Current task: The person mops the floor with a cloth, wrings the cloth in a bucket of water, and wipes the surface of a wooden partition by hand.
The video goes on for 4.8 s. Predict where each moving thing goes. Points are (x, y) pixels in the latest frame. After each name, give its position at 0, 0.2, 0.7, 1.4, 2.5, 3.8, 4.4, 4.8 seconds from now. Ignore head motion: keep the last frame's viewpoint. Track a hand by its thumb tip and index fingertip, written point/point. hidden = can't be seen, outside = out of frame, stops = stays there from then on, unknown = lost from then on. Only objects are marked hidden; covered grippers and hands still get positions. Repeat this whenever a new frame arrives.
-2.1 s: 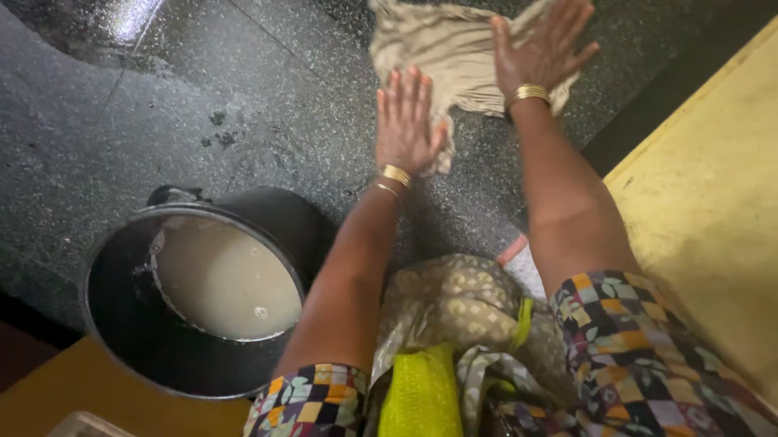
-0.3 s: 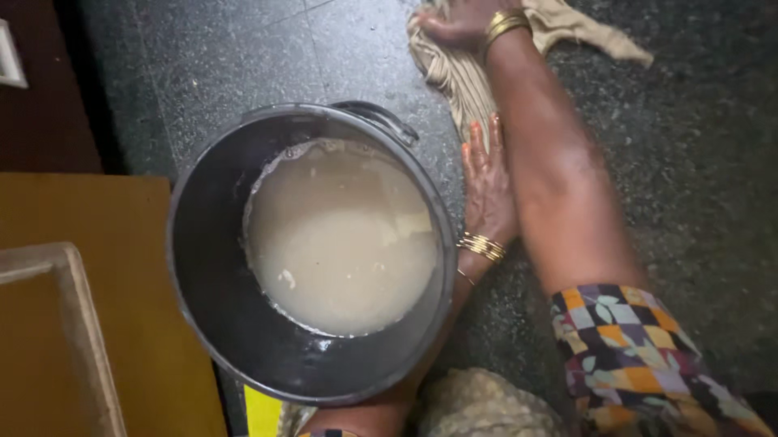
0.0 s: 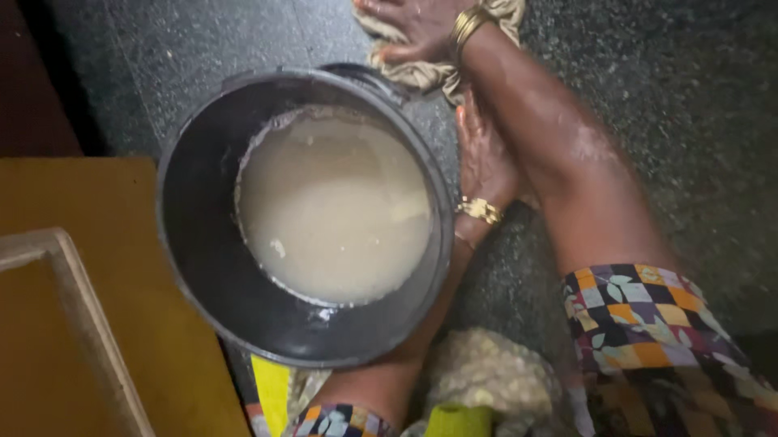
beige mopping cloth: (470, 42) (470, 72) (547, 192) (596, 195) (604, 200) (617, 165) (620, 167) (610, 184)
left hand: (530, 138)/(505, 88) (556, 174)/(531, 121) (558, 304)/(560, 262) (606, 266)/(615, 212) (595, 254)/(608, 212) unknown

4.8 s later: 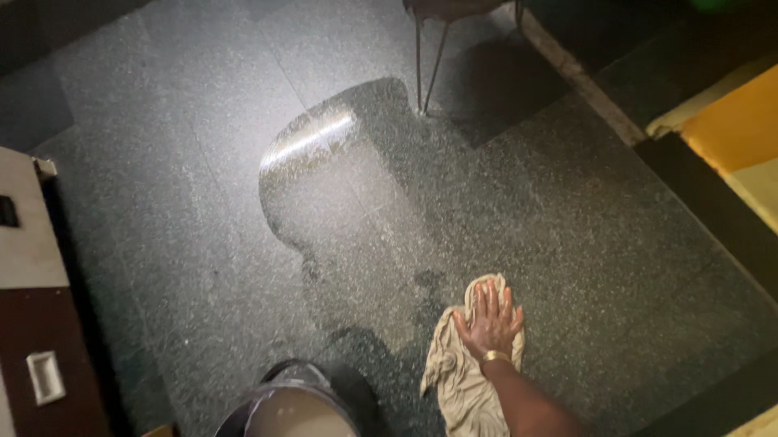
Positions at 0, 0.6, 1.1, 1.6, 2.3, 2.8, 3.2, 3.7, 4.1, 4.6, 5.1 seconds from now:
beige mopping cloth: (474, 362) (475, 368) (475, 366) (472, 339) (495, 303) (536, 363) (473, 431) (426, 415) (425, 425) outside outside
left hand: (463, 400)/(457, 380) (456, 391)/(444, 368) (448, 344)/(435, 333) (451, 296)/(442, 283) (463, 289)/(458, 272) (503, 366)/(499, 336) outside/(435, 419) outside outside outside outside
right hand: (458, 314)/(481, 285) (459, 310)/(482, 281) (459, 313)/(482, 285) (463, 302)/(482, 276) (509, 257)/(548, 237) (565, 352)/(619, 368) (499, 412)/(544, 413) (403, 387)/(429, 351) (391, 393)/(401, 349) (382, 421)/(385, 395) outside/(376, 436)

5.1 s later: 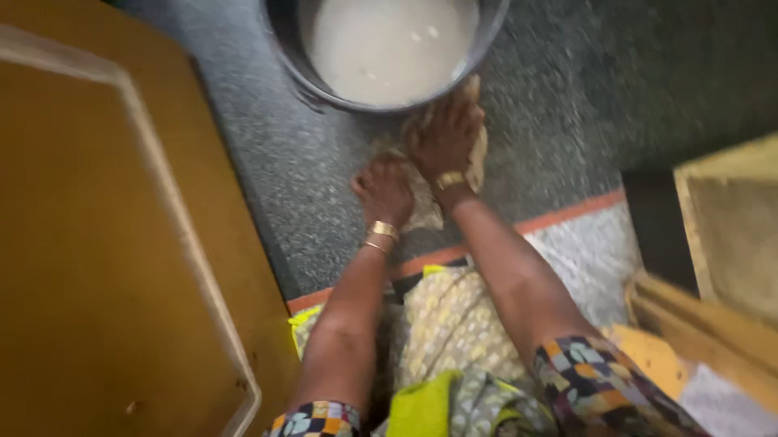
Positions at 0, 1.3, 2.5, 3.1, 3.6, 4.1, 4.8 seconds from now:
beige mopping cloth: (435, 158) (506, 122) outside outside outside outside outside
left hand: (405, 176)/(397, 157) (424, 158)/(396, 126) (421, 159)/(396, 143) (420, 195)/(414, 197) (428, 181)/(423, 185) (431, 174)/(427, 179) (426, 197)/(416, 198)
right hand: (416, 118)/(448, 87) (516, 74)/(580, 48) outside outside outside outside outside

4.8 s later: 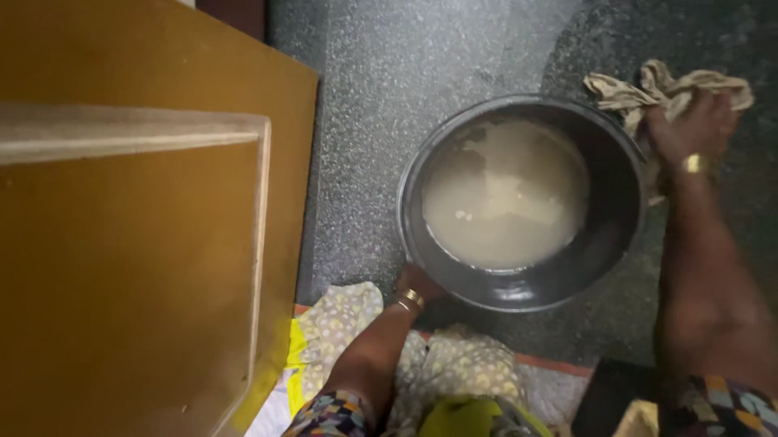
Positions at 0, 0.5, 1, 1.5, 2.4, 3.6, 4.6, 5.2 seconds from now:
beige mopping cloth: (666, 107) (702, 153) (702, 153) (702, 153) (702, 153) (702, 284) (547, 326) (606, 427)
black plastic bucket: (519, 202) (524, 213) (529, 226) (555, 342) (563, 436) stops
left hand: (443, 288)/(434, 277) (454, 272)/(449, 247) (438, 195)/(420, 162) (477, 280)/(467, 241) (493, 430)/(479, 369) (577, 382)/(528, 303) (519, 364)/(527, 344) outside

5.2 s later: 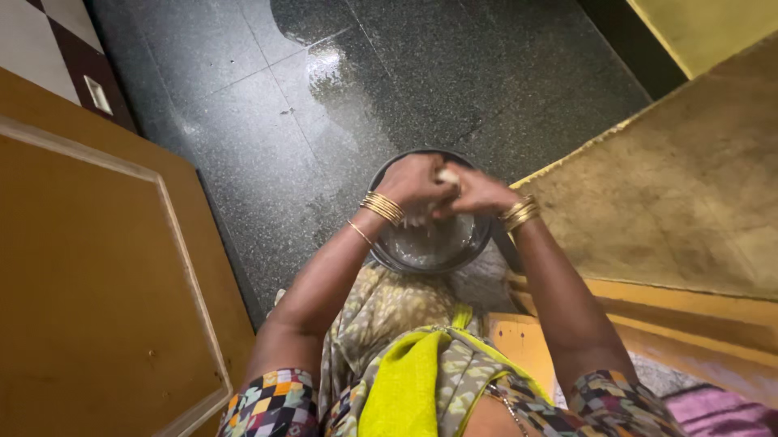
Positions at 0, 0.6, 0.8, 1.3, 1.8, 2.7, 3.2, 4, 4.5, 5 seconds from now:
beige mopping cloth: (442, 188) (444, 191) (461, 169) (432, 187) (428, 213) (470, 146) (459, 176) (442, 206) (502, 157) (423, 214)
left hand: (449, 195)/(437, 180) (426, 225)/(427, 214) (434, 204)/(445, 199) (437, 187)/(425, 181) (421, 220)/(420, 215) (427, 198)/(437, 185) (424, 146)/(435, 142) (433, 230)/(447, 197) (437, 155)/(452, 129) (416, 222)/(416, 219)
right hand: (439, 224)/(429, 183) (453, 153)/(451, 145) (485, 115)/(503, 82) (447, 191)/(456, 184) (438, 216)/(437, 202) (499, 92)/(514, 101) (505, 127)/(508, 137) (443, 193)/(443, 186) (566, 124)/(570, 111) (430, 237)/(432, 232)

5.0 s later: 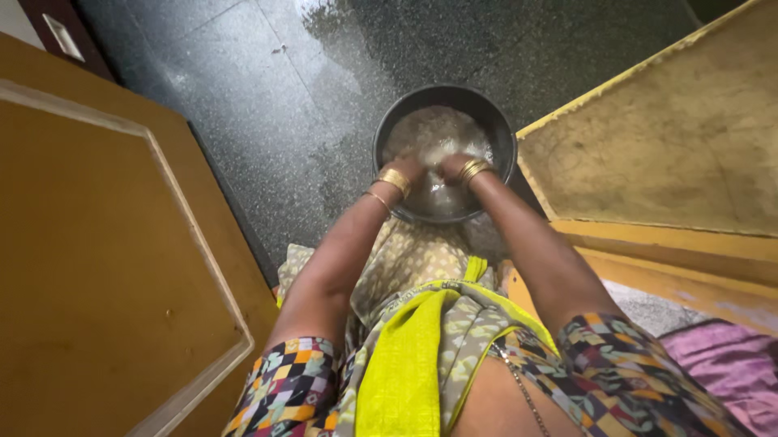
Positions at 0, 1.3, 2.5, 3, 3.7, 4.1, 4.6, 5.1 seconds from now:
beige mopping cloth: (432, 164) (454, 151) (442, 125) (457, 124) (456, 137) (449, 153) (451, 152) (451, 146)
left hand: (424, 173)/(424, 169) (444, 163)/(439, 149) (422, 138)/(423, 110) (455, 174)/(464, 125) (456, 143)/(463, 149) (467, 169)/(470, 166) (458, 164)/(464, 166) (451, 150)/(467, 148)
right hand: (439, 188)/(441, 183) (484, 151)/(482, 129) (454, 154)/(460, 117) (482, 129)/(474, 93) (478, 100)/(457, 94) (438, 137)/(435, 138) (436, 127)/(427, 136) (451, 101)/(440, 96)

